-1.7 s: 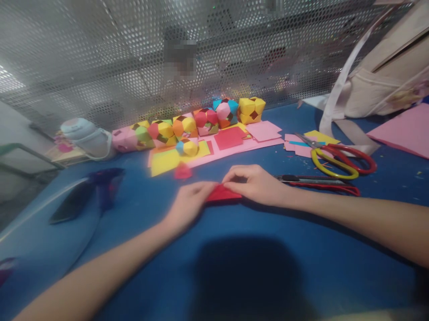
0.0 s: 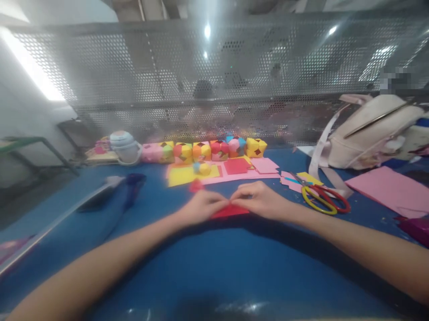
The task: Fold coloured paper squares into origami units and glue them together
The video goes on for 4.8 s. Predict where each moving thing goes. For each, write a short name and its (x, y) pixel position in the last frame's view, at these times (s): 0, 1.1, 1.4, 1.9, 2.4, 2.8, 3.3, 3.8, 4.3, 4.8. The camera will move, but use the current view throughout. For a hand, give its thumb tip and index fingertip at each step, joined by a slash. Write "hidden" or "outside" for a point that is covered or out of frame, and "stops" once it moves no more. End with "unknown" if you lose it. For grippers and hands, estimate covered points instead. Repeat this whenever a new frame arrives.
red folded paper unit: (230, 210) (226, 224) (226, 226) (221, 218) (225, 219) (221, 225) (225, 227) (229, 221) (232, 222) (232, 224)
left hand: (228, 204)/(231, 211) (223, 221)/(226, 225) (222, 221)/(224, 224) (216, 212)/(220, 213) (218, 219)/(217, 220) (216, 219)/(214, 218) (221, 219)/(217, 220) (225, 212)/(221, 216) (227, 215)/(225, 214) (226, 214)/(225, 218)
right hand: (234, 202)/(231, 208) (222, 221)/(226, 216) (223, 225)/(228, 217) (228, 209)/(228, 209) (230, 215)/(231, 213) (220, 216)/(220, 216) (232, 219)/(226, 222) (229, 210)/(226, 212) (232, 210)/(228, 213) (231, 211)/(228, 217)

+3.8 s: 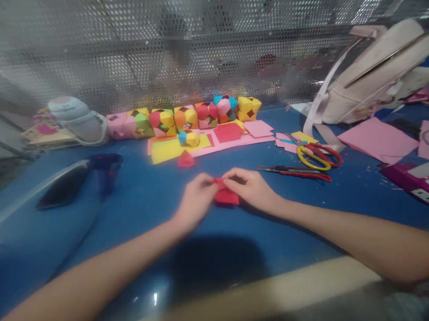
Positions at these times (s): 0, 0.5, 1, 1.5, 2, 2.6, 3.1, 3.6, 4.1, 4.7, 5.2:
left hand: (220, 185)/(217, 189) (223, 187)/(220, 187) (222, 186)/(221, 191) (221, 184)/(221, 184) (221, 190)/(214, 188) (222, 188)/(219, 187) (226, 188)/(223, 187) (227, 187)/(225, 188) (228, 191)/(226, 190) (226, 188)/(226, 183) (222, 184)/(227, 180)
right hand: (224, 182)/(221, 185) (228, 182)/(224, 186) (227, 183)/(225, 190) (231, 181)/(230, 189) (230, 180)/(234, 182) (231, 182)/(233, 183) (227, 177)/(227, 185) (227, 186)/(225, 187) (228, 186)/(228, 189) (231, 185)/(230, 192) (234, 182)/(232, 189)

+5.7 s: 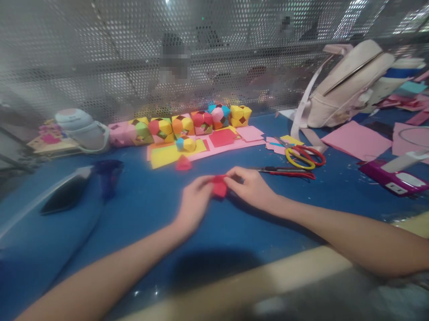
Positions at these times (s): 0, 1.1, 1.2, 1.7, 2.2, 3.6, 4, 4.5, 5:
red folded paper unit: (219, 186) (221, 193) (221, 194) (221, 196) (224, 195) (223, 187) (225, 187) (225, 192) (216, 185)
left hand: (213, 184)/(217, 178) (218, 185)/(221, 187) (217, 185)/(221, 188) (218, 186)/(220, 189) (222, 187)/(224, 187) (220, 182)/(224, 185) (220, 180)/(226, 184) (221, 186)/(225, 184) (212, 182)/(211, 180)

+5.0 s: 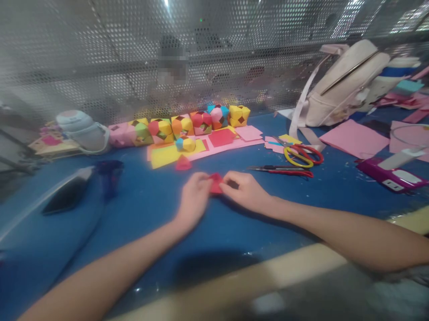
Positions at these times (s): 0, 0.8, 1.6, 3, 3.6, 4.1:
left hand: (212, 181)/(211, 179) (214, 182)/(214, 184) (215, 181)/(217, 183) (216, 184)/(218, 184) (219, 185)/(221, 186) (219, 187)/(223, 186)
right hand: (221, 185)/(226, 191) (224, 176)/(224, 183) (223, 179)/(227, 188) (221, 187)/(225, 190) (222, 183)/(225, 192) (220, 168)/(222, 176)

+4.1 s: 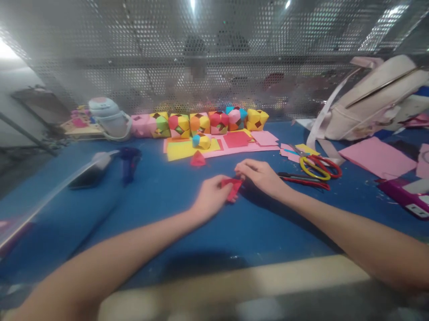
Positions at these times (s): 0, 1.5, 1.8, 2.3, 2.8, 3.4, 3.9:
red folded paper unit: (233, 188) (223, 181) (221, 181) (219, 178) (220, 180) (221, 178) (223, 175)
red folded paper unit: (198, 160) (227, 172) (226, 173) (222, 172) (223, 173) stops
left hand: (233, 185)/(236, 184) (223, 176)/(220, 178) (222, 175)/(216, 167) (221, 173)/(219, 169) (221, 173)/(222, 171) (220, 174)/(221, 171) (222, 174)/(226, 168)
right hand: (236, 166)/(237, 175) (226, 170)/(229, 172) (224, 174)/(227, 174) (225, 171)/(228, 173) (224, 174)/(225, 176) (227, 171)/(229, 173) (228, 167)/(232, 169)

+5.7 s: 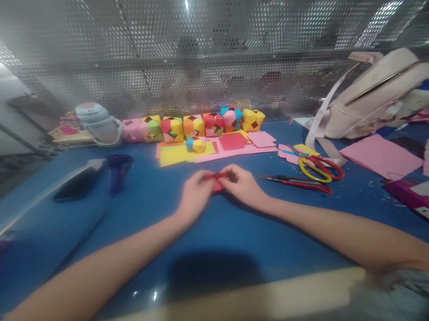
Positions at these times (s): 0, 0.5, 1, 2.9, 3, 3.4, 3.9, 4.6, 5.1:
red folded paper unit: (215, 183) (215, 185) (214, 187) (210, 181) (212, 181) (213, 184) (212, 183) (216, 184) (206, 178)
red folded paper unit: (219, 179) (219, 180) (218, 181) (214, 181) (215, 181) (216, 182) (215, 180) (219, 182) (220, 166)
left hand: (214, 180)/(216, 178) (213, 183)/(217, 181) (214, 185)/(216, 182) (211, 177)/(208, 174) unknown
right hand: (219, 179)/(220, 178) (218, 183)/(219, 181) (218, 183)/(218, 186) (219, 177)/(220, 182) (217, 179)/(219, 183) (220, 176)/(222, 186) (221, 177)/(220, 185) (218, 177)/(212, 177) (226, 164)/(222, 167)

